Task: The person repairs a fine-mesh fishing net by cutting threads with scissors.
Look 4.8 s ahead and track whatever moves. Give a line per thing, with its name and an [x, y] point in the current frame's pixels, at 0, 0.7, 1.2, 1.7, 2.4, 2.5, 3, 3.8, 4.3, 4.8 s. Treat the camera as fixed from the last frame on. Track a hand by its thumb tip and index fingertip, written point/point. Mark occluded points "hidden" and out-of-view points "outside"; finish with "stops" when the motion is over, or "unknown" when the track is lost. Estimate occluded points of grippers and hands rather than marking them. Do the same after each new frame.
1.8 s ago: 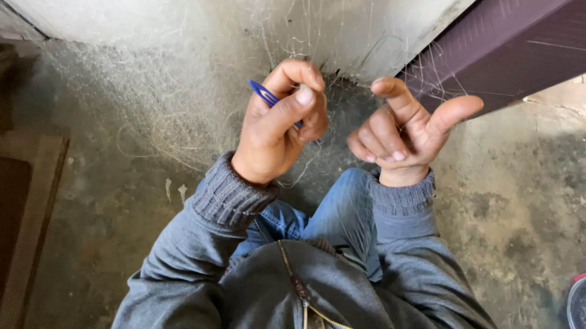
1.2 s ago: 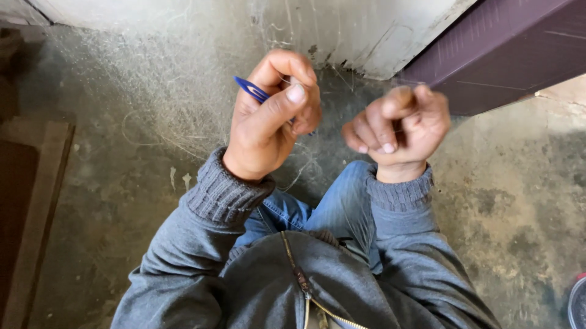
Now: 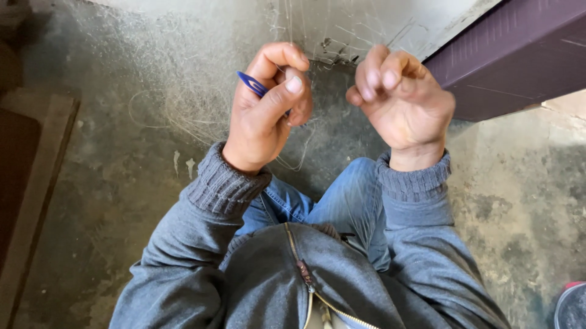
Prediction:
blue netting needle: [268, 97] [269, 97] [286, 101] [312, 100] [307, 107] [307, 106] [271, 132] [396, 170] [323, 105] [263, 116]
translucent fine-mesh fishing net: [201, 69] [210, 68] [215, 66] [221, 68] [224, 69] [224, 69] [222, 66] [222, 65] [218, 56] [222, 53]
left hand: [299, 81]/[303, 67] [302, 83]/[311, 64] [304, 121]/[306, 44] [308, 132]/[310, 45] [312, 131]/[306, 32] [314, 131]/[306, 33] [289, 135]/[284, 130] [403, 154]/[421, 174] [345, 96]/[349, 101] [299, 107]/[297, 120]
right hand: [393, 85]/[392, 88] [369, 65]/[396, 82] [366, 68]/[392, 88] [340, 103]/[383, 107] [326, 115]/[370, 123] [321, 116]/[370, 125] [340, 109]/[384, 120] [405, 101]/[414, 110] [369, 103]/[399, 117] [368, 94]/[402, 110]

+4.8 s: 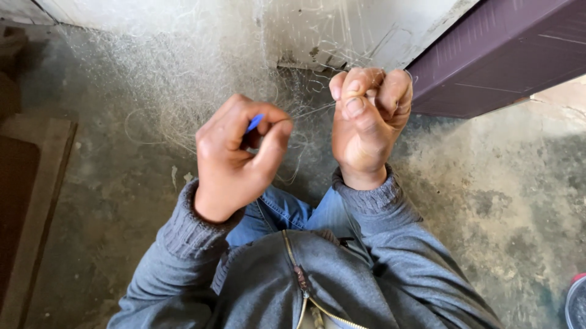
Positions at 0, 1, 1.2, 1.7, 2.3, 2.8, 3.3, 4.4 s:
blue netting needle: [249, 128] [201, 153] [197, 154] [193, 143] [352, 142] [264, 110] [263, 123] [230, 147]
left hand: [284, 117]/[283, 130] [232, 143]/[231, 153] [227, 146]/[226, 154] [217, 136]/[212, 132] [349, 139]/[380, 144] [305, 106]/[298, 101] [299, 119]/[298, 116] [249, 142]/[260, 139]
right hand: [350, 100]/[385, 114] [349, 95]/[384, 106] [349, 92]/[381, 103] [346, 91]/[379, 103] [341, 109]/[378, 114] [326, 101]/[356, 117] [328, 94]/[357, 110] [335, 84]/[365, 99]

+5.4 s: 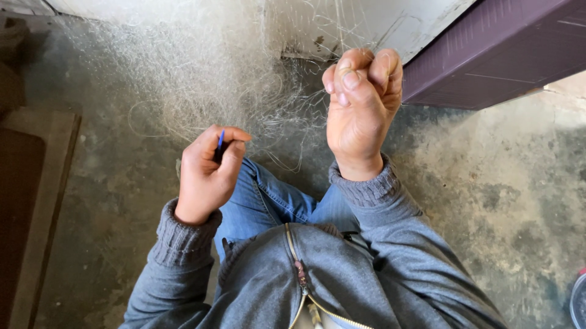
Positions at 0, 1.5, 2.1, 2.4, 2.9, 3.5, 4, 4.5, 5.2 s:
blue netting needle: [220, 146] [333, 140] [286, 128] [258, 95] [245, 101] [36, 148] [212, 185] [218, 233] [299, 252]
translucent fine-mesh fishing net: [212, 69] [198, 74] [189, 76] [184, 76] [173, 69] [196, 75] [194, 74] [195, 75] [216, 72]
left hand: [237, 142]/[248, 141] [298, 129]/[315, 139] [280, 135]/[283, 136] [254, 97]/[260, 89] [239, 100]/[244, 83] [74, 145]/[72, 140] [219, 183]/[232, 174] [227, 225]/[256, 226] [315, 250]/[332, 243]
right hand: [346, 77]/[376, 91] [298, 90]/[339, 100] [328, 87]/[355, 90] [325, 90]/[354, 94] [312, 85]/[343, 92] [313, 87]/[344, 91] [324, 85]/[355, 87] [328, 86]/[358, 89] [355, 100]/[386, 100]

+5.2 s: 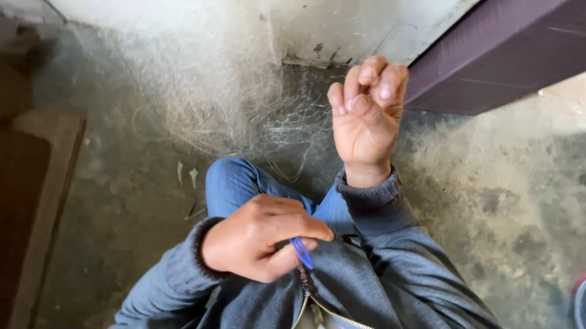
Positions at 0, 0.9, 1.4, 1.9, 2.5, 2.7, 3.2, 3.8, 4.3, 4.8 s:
blue netting needle: [299, 247] [327, 180] [314, 107] [323, 157] [227, 192] [191, 199] [367, 222] [306, 96] [317, 92] outside
translucent fine-mesh fishing net: [220, 75] [239, 57] [228, 42] [235, 48] [256, 58] [253, 59] [259, 64] [244, 52] [253, 44] [254, 60]
left hand: [314, 244]/[331, 238] [315, 194]/[327, 193] [309, 108]/[337, 99] [328, 177]/[334, 166] [247, 199]/[254, 188] [222, 195]/[232, 194] [364, 227]/[394, 197] [303, 108]/[292, 94] [318, 104]/[311, 75] [18, 206]/outside
right hand: [351, 101]/[381, 101] [409, 112]/[377, 115] [406, 98]/[363, 129] [371, 113]/[358, 121] [357, 95]/[372, 99] [354, 86]/[373, 99] [313, 97]/[348, 119] [316, 86]/[335, 103] [307, 92]/[330, 113] [325, 89]/[339, 110]

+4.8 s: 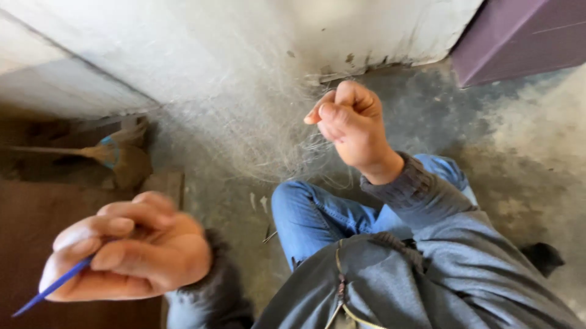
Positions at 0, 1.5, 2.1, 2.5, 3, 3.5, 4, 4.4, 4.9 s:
blue netting needle: [73, 271] [303, 144] [275, 141] [260, 144] [311, 141] [315, 154] [318, 147] [318, 143] [139, 122]
translucent fine-mesh fishing net: [256, 105] [220, 126] [225, 125] [225, 120] [226, 125] [230, 128] [230, 130] [230, 131] [248, 122]
left hand: [95, 255]/[90, 249] [320, 143]/[320, 139] [299, 137]/[300, 142] [257, 154]/[262, 150] [306, 148]/[305, 138] [309, 162]/[312, 152] [311, 157]/[313, 146] [322, 150]/[326, 137] [63, 122]/[132, 99]
right hand: [324, 109]/[345, 123] [364, 131]/[352, 142] [380, 98]/[365, 107] [378, 105]/[366, 117] [369, 122]/[359, 128] [376, 123]/[363, 129] [373, 129]/[358, 136] [366, 134]/[351, 137] [406, 116]/[382, 122]

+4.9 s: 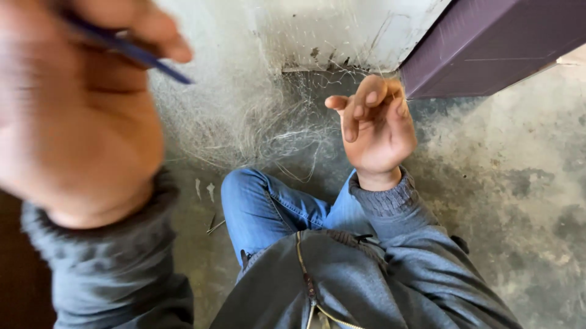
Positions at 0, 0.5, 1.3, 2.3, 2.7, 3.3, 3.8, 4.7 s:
blue netting needle: [124, 46] [103, 57] hidden [332, 166] [278, 12] [136, 36] [88, 207] [294, 81]
translucent fine-mesh fishing net: [233, 87] [229, 92] [237, 104] [186, 83] [259, 128] [269, 113] [233, 73] [203, 26]
left hand: [20, 10]/[113, 17] [146, 68]/[133, 53] [175, 71]/[197, 69] [350, 188]/[336, 195] [258, 18]/[247, 37] [151, 56]/[192, 41] [134, 187]/[216, 184] [279, 73]/[283, 66]
right hand: [394, 103]/[371, 106] [399, 82]/[382, 91] [373, 98]/[368, 95] [342, 113]/[364, 94] [348, 89]/[357, 91] [335, 73]/[349, 80] [327, 71]/[341, 77] [346, 73]/[341, 78]

